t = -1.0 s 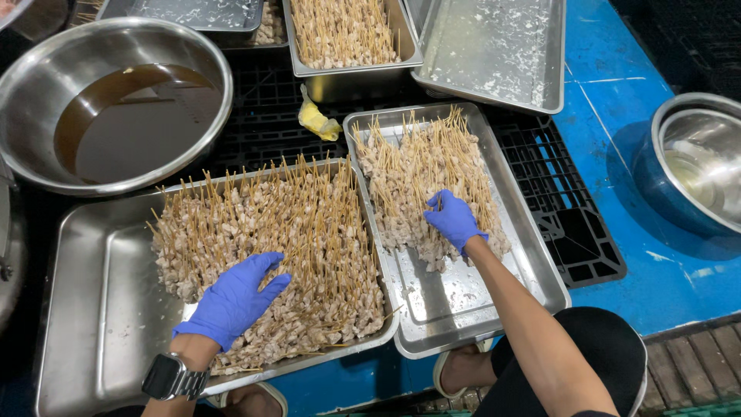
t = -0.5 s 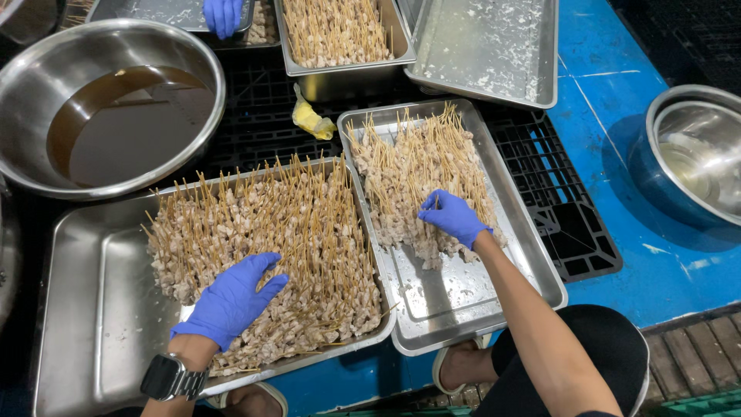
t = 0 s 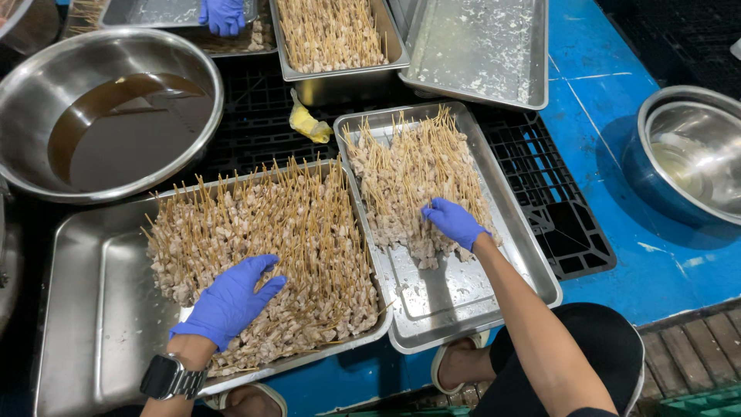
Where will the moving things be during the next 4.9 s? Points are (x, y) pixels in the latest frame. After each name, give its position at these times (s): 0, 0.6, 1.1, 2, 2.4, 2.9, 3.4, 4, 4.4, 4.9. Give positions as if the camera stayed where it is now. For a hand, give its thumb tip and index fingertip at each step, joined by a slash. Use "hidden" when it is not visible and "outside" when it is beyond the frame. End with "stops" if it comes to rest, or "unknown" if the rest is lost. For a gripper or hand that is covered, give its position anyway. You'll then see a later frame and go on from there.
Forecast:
small bunch of meat skewers: (426, 244) (427, 245) (424, 259) (443, 273) (457, 277) (464, 283) (468, 281) (467, 277) (469, 278) (463, 272)
left hand: (282, 281)/(273, 260) (284, 279)/(272, 258) (286, 282)/(274, 260) (314, 292)/(312, 274) (441, 279)/(456, 295) (451, 266)/(452, 266) (453, 272)/(442, 256) (456, 270)/(445, 258) (458, 270)/(453, 256) (453, 262)/(451, 257)
right hand: (422, 212)/(427, 213) (422, 220)/(432, 221) (408, 248)/(429, 230) (432, 255)/(435, 256) (456, 259)/(453, 246) (460, 268)/(451, 255) (467, 264)/(461, 245) (467, 264)/(457, 246) (470, 263)/(457, 247) (461, 253)/(454, 242)

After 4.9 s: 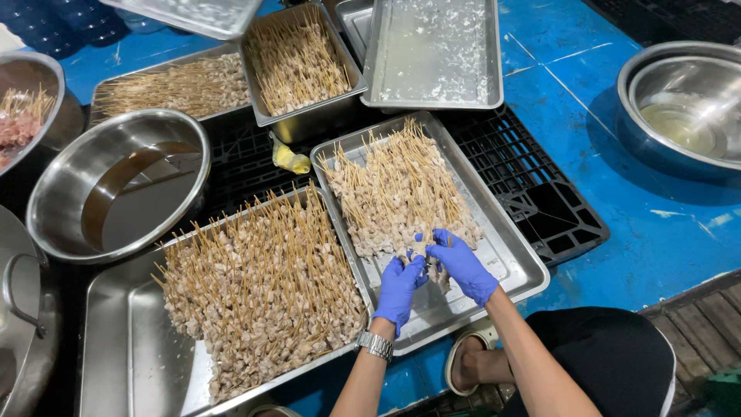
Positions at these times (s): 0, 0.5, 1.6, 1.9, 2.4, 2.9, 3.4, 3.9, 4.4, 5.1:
small bunch of meat skewers: (434, 266) (435, 267) (433, 268) (436, 269) (431, 258) (427, 256) (418, 260) (409, 259) (417, 271) (420, 272)
left hand: (419, 258)/(420, 253) (415, 254)/(415, 249) (421, 254)/(420, 243) (420, 260)/(424, 252) (431, 260)/(431, 248) (424, 252)/(419, 238) (406, 247)/(409, 251) (429, 256)/(422, 243) (427, 274)/(422, 259) (428, 288)/(414, 263)
right hand: (427, 248)/(422, 239) (425, 246)/(422, 248) (431, 232)/(421, 241) (457, 211)/(439, 229) (439, 230)/(433, 228) (431, 244)/(428, 234) (424, 246)/(432, 225) (423, 247)/(427, 224) (417, 268)/(418, 264) (419, 268)/(425, 262)

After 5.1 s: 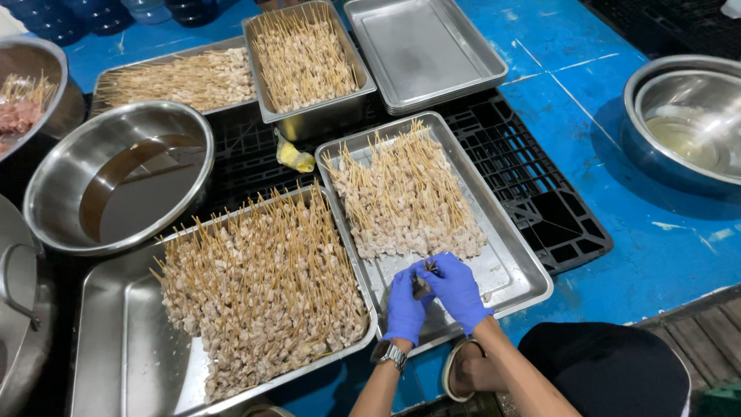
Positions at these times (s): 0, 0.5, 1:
left hand: (430, 293)/(416, 268) (423, 272)/(419, 253) (432, 272)/(429, 253)

